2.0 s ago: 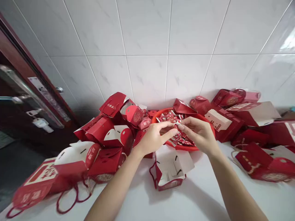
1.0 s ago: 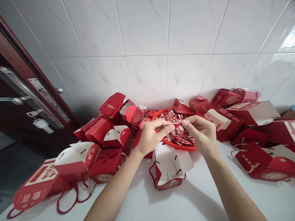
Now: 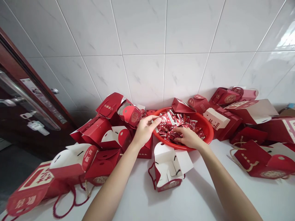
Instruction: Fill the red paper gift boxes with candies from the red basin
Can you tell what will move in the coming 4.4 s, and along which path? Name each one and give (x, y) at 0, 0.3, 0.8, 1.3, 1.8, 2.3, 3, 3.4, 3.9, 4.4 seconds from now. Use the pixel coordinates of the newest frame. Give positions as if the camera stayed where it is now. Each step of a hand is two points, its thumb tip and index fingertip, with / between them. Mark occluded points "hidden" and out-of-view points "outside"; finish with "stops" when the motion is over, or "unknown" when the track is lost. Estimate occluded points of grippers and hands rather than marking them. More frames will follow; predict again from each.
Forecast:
red snack packet with white dots: hidden hidden hidden hidden (187, 128) (183, 124) (173, 129) (169, 128) (168, 128) (171, 129)
left hand: (164, 118)/(163, 120) (164, 118)/(163, 119) (166, 120)/(165, 119) (168, 120)/(166, 121) (167, 121)/(166, 122) (166, 121)/(164, 116) (169, 125)/(170, 120) (169, 128)/(168, 118) (171, 128)/(164, 113) (168, 124)/(162, 114)
right hand: (175, 138)/(172, 133) (177, 128)/(177, 131) (180, 123)/(178, 123) (183, 143)/(185, 143) (182, 126)/(183, 131) (186, 122)/(183, 121) (174, 131)/(179, 127) (171, 128)/(176, 125) (171, 125)/(176, 128) (176, 123)/(177, 127)

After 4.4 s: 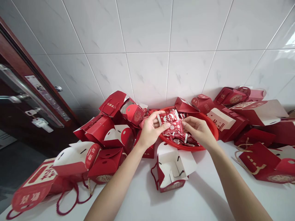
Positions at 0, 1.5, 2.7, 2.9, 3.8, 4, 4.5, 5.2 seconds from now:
red snack packet with round white logo: (170, 117) (168, 117) (170, 118) (168, 117) (170, 116) (171, 116) (172, 116) (174, 126)
red snack packet with white dots: (175, 128) (172, 125) (172, 126) (172, 125) (171, 126) (171, 126) (172, 127) (174, 139)
small dark red candy with white label: hidden hidden (191, 122) (194, 120) (186, 128) (186, 129) (186, 128) (194, 123)
left hand: (172, 124)/(166, 113) (169, 122)/(163, 111) (168, 122)/(171, 115) (168, 121)/(169, 113) (167, 117)/(164, 111) (166, 116)/(168, 112) (173, 123)/(169, 112) (175, 133)/(176, 122)
right hand: (180, 123)/(181, 127) (181, 129)/(184, 130) (188, 122)/(190, 119) (188, 122)/(191, 123) (177, 131)/(176, 129) (177, 133)/(176, 128) (178, 133)/(178, 129) (186, 125)/(185, 120)

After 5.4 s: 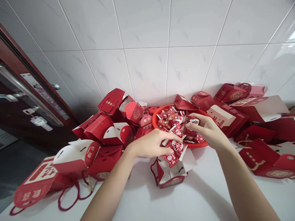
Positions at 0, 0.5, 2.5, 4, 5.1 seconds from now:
open red gift box with white interior: (171, 171) (167, 178) (161, 170) (170, 169) (170, 169)
red snack packet with round white logo: (177, 146) (168, 171) hidden (171, 170) (171, 170)
red snack packet with white dots: (171, 157) (158, 178) hidden (163, 171) (163, 171)
small dark red candy with white label: (193, 122) (187, 127) (198, 123) (178, 124) (174, 118)
left hand: (172, 151)/(185, 143) (164, 173)/(175, 174) (157, 176)/(159, 180) (179, 128)/(178, 120) (183, 123)/(180, 117)
right hand: (185, 124)/(183, 121) (179, 132)/(177, 126) (193, 126)/(192, 122) (191, 117)/(186, 112) (186, 120)/(185, 118)

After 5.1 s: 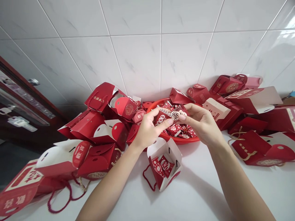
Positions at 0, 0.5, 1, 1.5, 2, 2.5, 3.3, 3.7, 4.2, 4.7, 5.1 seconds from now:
small dark red candy with white label: (167, 114) (156, 121) (154, 134) (153, 129) (152, 128) (156, 128) hidden hidden hidden hidden hidden
red candy with white heart label: (181, 115) (189, 110) (180, 123) hidden hidden hidden hidden hidden hidden hidden hidden
left hand: (176, 119)/(174, 113) (162, 124)/(152, 129) (157, 144)/(153, 140) (160, 129)/(160, 130) (160, 130)/(162, 127) (163, 129)/(166, 129) (174, 128)/(174, 132) (172, 115)/(175, 119) (171, 123)/(175, 128) (166, 121)/(170, 127) (168, 124)/(169, 129)
right hand: (180, 116)/(179, 113) (190, 108)/(190, 107) (180, 121)/(181, 120) (186, 127)/(185, 128) (186, 129)/(182, 129) (180, 122)/(180, 119) (185, 126)/(182, 124) (186, 114)/(185, 117) (180, 128)/(178, 133) (184, 123)/(182, 126) (187, 120)/(184, 124)

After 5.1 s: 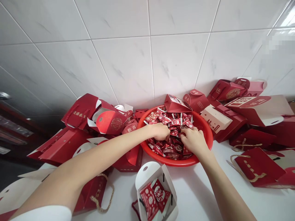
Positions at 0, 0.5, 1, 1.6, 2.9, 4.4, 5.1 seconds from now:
left hand: (162, 138)/(164, 144) (162, 136)/(164, 142) (165, 131)/(176, 133) (174, 148)/(180, 149) (167, 124)/(172, 128) (168, 133)/(162, 124) (164, 129)/(160, 128)
right hand: (184, 134)/(181, 137) (183, 133)/(180, 135) (183, 134)/(180, 135) (183, 134)/(180, 137) (177, 132)/(178, 130) (176, 132)/(171, 129) (169, 138)/(170, 131)

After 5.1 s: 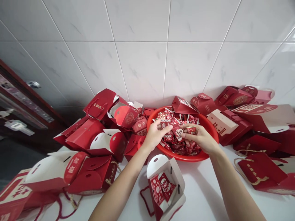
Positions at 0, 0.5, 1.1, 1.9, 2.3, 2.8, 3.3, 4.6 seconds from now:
open red gift box with white interior: (165, 187) (165, 187) (165, 187) (165, 187) (165, 187) (165, 187) (165, 187) (169, 198)
red candy pouch with white heart label: (178, 132) (178, 131) (177, 132) (176, 133) (176, 137) (176, 139) (178, 141) (161, 180)
small red and gold candy: (191, 130) (191, 130) (192, 131) (192, 134) (192, 136) (192, 136) (195, 137) (184, 165)
left hand: (175, 126)/(170, 125) (168, 127)/(168, 124) (169, 126)/(168, 120) (167, 123)/(167, 126) (176, 134)/(175, 126) (175, 134)/(173, 125) (170, 132)/(172, 122) (159, 168)/(163, 175)
right hand: (179, 134)/(178, 128) (179, 133)/(179, 128) (179, 135)/(179, 128) (177, 137)/(179, 132) (177, 140)/(178, 135) (176, 138)/(179, 137) (178, 139)/(176, 131) (180, 175)/(188, 175)

